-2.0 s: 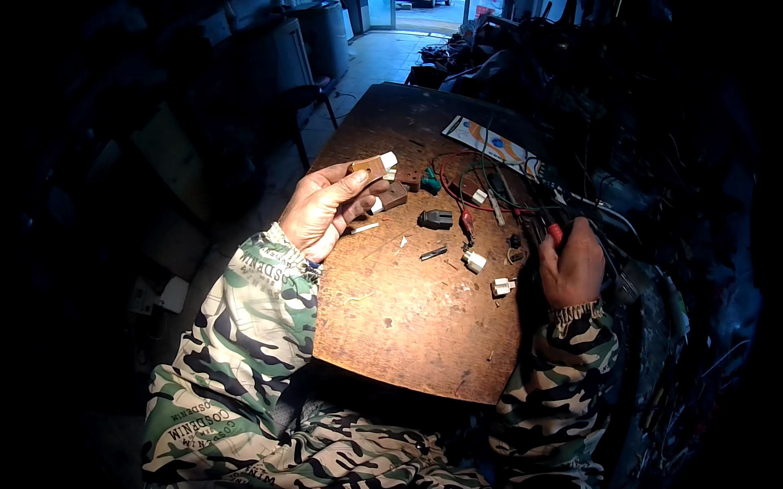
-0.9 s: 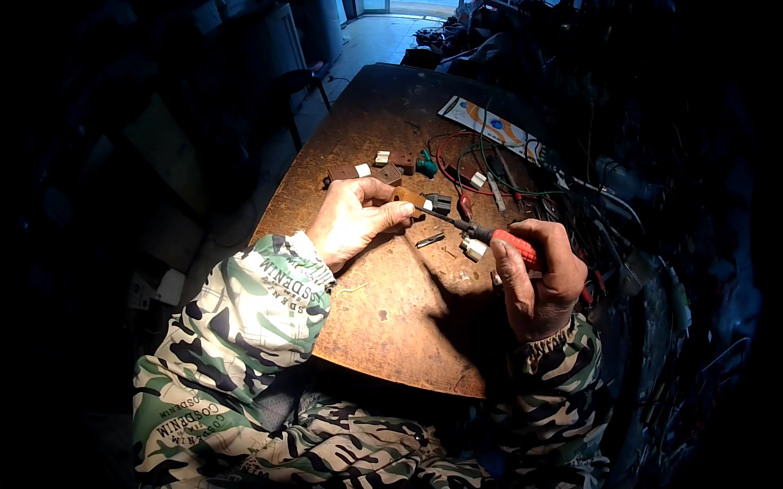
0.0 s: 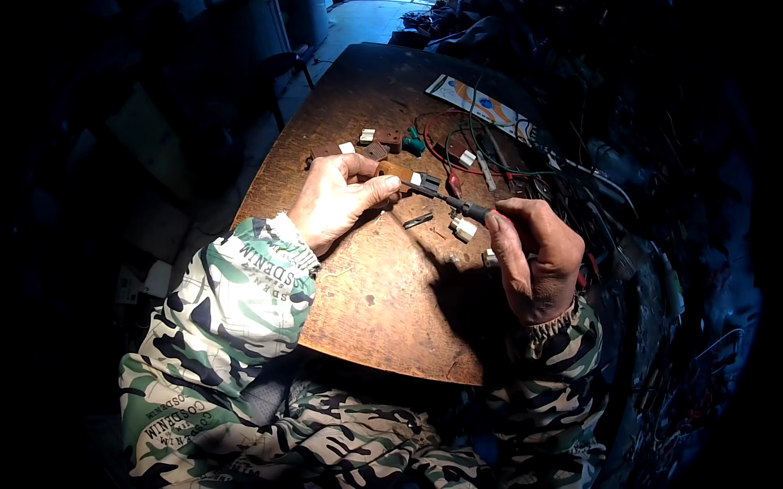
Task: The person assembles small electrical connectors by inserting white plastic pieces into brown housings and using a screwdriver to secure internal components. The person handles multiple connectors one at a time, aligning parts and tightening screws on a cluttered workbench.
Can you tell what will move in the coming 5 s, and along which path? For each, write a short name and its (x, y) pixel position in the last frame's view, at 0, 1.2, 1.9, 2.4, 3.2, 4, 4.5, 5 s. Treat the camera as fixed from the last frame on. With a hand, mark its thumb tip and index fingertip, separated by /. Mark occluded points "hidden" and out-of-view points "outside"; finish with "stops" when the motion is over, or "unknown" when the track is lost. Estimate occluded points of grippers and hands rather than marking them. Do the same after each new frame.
red-handled screwdriver: (473, 211) (476, 211) (461, 210) (468, 210) (473, 206) (504, 199) (515, 211) (475, 196)
orange-brown connector cover: (394, 172) (407, 173) (401, 167) (402, 170) (400, 174) (404, 191) (394, 203) (380, 179)
white connector base with metal contacts: (415, 178) (425, 180) (420, 176) (421, 176) (419, 180) (417, 200) (414, 202) (402, 204)
left hand: (397, 181)/(389, 176) (404, 183)/(395, 174) (403, 182)/(394, 171) (404, 180)/(395, 173) (403, 181)/(397, 179) (399, 182)/(389, 186) (388, 221)/(382, 190) (392, 192)/(377, 175)
right hand: (493, 229)/(501, 193) (499, 224)/(512, 195) (506, 218)/(518, 190) (504, 231)/(522, 192) (496, 220)/(514, 181) (537, 222)/(538, 209) (528, 229)/(536, 213) (484, 224)/(490, 198)

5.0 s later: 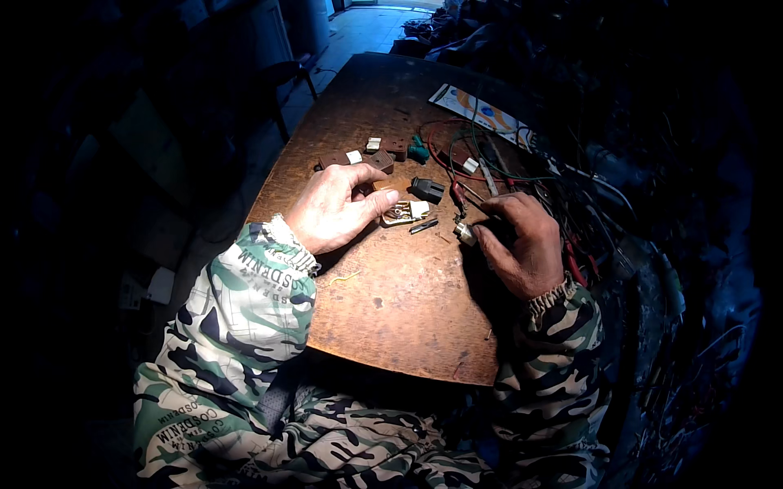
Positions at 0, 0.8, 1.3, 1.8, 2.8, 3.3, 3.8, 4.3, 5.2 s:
orange-brown connector cover: (384, 188) (383, 179) (378, 201) hidden hidden hidden (378, 224) (361, 222) (366, 220)
white plastic plug: (465, 232) (465, 225) (457, 220) (444, 227) (441, 226) (443, 241) stops
white plastic plug: (498, 262) (498, 262) (498, 262) (498, 262) (498, 262) (498, 262) (504, 264) (491, 256) (492, 239)
left hand: (396, 201)/(381, 184) (386, 197)/(379, 172) (372, 212)/(372, 188) (398, 234)/(391, 191) (397, 234)/(398, 213) (398, 237)/(399, 210) (392, 245)/(395, 197) (371, 242)/(378, 194) (372, 247)/(378, 200)
right hand: (486, 230)/(491, 205) (476, 240)/(483, 219) (461, 234)/(467, 212) (449, 239)/(451, 219) (456, 243)/(459, 217) (500, 241)/(499, 215) (519, 276)/(518, 246) (508, 266)/(505, 245) (491, 253)/(490, 227)

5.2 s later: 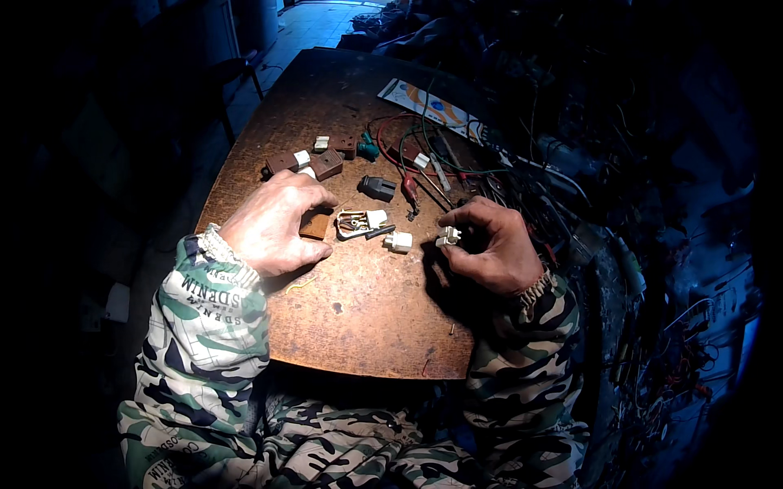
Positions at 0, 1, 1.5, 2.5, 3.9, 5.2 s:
white plastic plug: (448, 236) (421, 264) (424, 254) (431, 229) stops
left hand: (325, 251)/(327, 201) (345, 253)/(340, 206) (351, 253)/(347, 215) (351, 247)/(347, 215) stops
right hand: (447, 249)/(444, 223) (424, 277)/(428, 258) (436, 274)/(443, 255) (428, 242)/(434, 218) (442, 245)/(439, 226) (428, 239)/(428, 226)

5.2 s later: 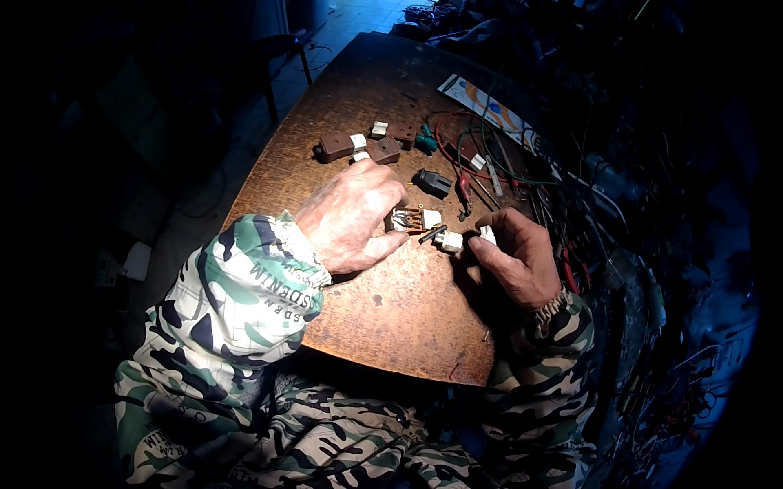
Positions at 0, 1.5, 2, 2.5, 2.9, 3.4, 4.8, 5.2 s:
white connector base with metal contacts: (416, 220) (420, 223) (417, 222) (422, 232) (424, 234) (424, 234) (410, 233) (414, 233)
white plastic plug: (449, 241) (489, 225) (478, 224) (456, 231) (449, 233) (449, 233) (446, 264) (444, 264)
white plastic plug: (487, 235) (499, 232) (492, 231) (477, 233) (471, 236) (470, 236) (468, 263) (466, 267)
left hand: (395, 236)/(394, 203) (400, 239)/(399, 204) (396, 239)/(395, 203) (402, 246)/(406, 216) (403, 248)/(409, 217) (404, 248)/(407, 216) (392, 250)/(399, 217) (398, 222)/(395, 188)
right hand: (476, 242)/(476, 229) (504, 233)/(483, 228) (491, 232)/(474, 225) (466, 243)/(468, 224) (458, 245)/(462, 223) (458, 246)/(460, 224) (457, 278)/(460, 254) (462, 282)/(463, 257)

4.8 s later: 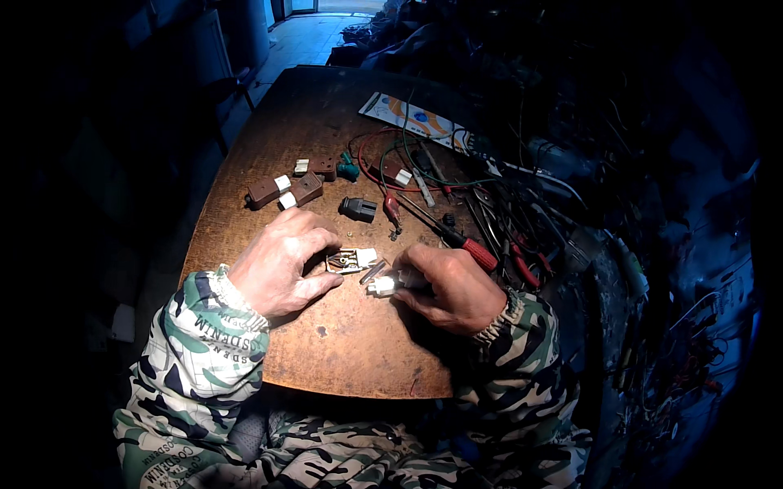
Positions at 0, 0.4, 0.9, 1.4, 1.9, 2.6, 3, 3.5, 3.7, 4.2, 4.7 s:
orange-brown connector cover: hidden (300, 247) (300, 247) (300, 247) (299, 247) (324, 240) (333, 253) (332, 247) (325, 249) (327, 252) (334, 256)
left hand: (331, 281)/(331, 248) (327, 255)/(318, 222) (252, 171)/(250, 168) (291, 265)/(294, 219) (295, 262)/(298, 230) (324, 257)/(324, 225) (337, 269)/(337, 237) (332, 262)/(330, 233) (332, 263)/(331, 236) (333, 271)/(332, 239) (338, 275)/(337, 241)
right hand: (400, 296)/(397, 273) (407, 299)/(403, 275) (414, 293)/(414, 273) (416, 291)/(417, 269) (415, 290)/(418, 269) (412, 289)/(414, 265) (410, 288)/(415, 269) (408, 288)/(416, 271) (407, 289)/(412, 268) (407, 290)/(411, 267) (409, 286)/(418, 272)

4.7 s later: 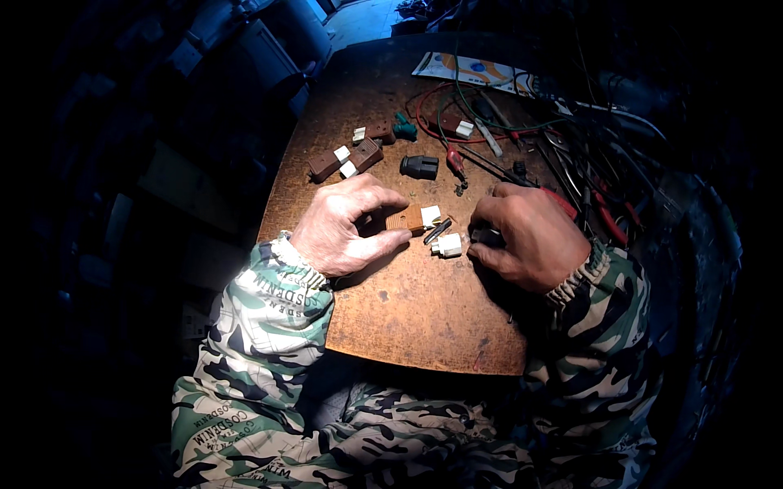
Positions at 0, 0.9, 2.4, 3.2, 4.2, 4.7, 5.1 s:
orange-brown connector cover: (405, 220) (404, 220) (414, 208) (328, 146) (383, 180) (386, 192) (385, 188)
white connector base with metal contacts: (428, 216) (429, 216) (455, 211) (364, 139) hidden hidden (421, 201)
left hand: (403, 237)/(400, 202) (406, 238)/(399, 206) (418, 232)/(422, 203) (327, 142)/(344, 147) (389, 185)/(398, 184) (400, 204)/(400, 194) (384, 198)/(386, 184)
right hand: (479, 245)/(490, 230) (476, 247)/(489, 230) (430, 222)/(435, 198) (437, 188)/(431, 180) (404, 194)/(403, 182) (397, 202)/(413, 186) (420, 158)/(420, 154)

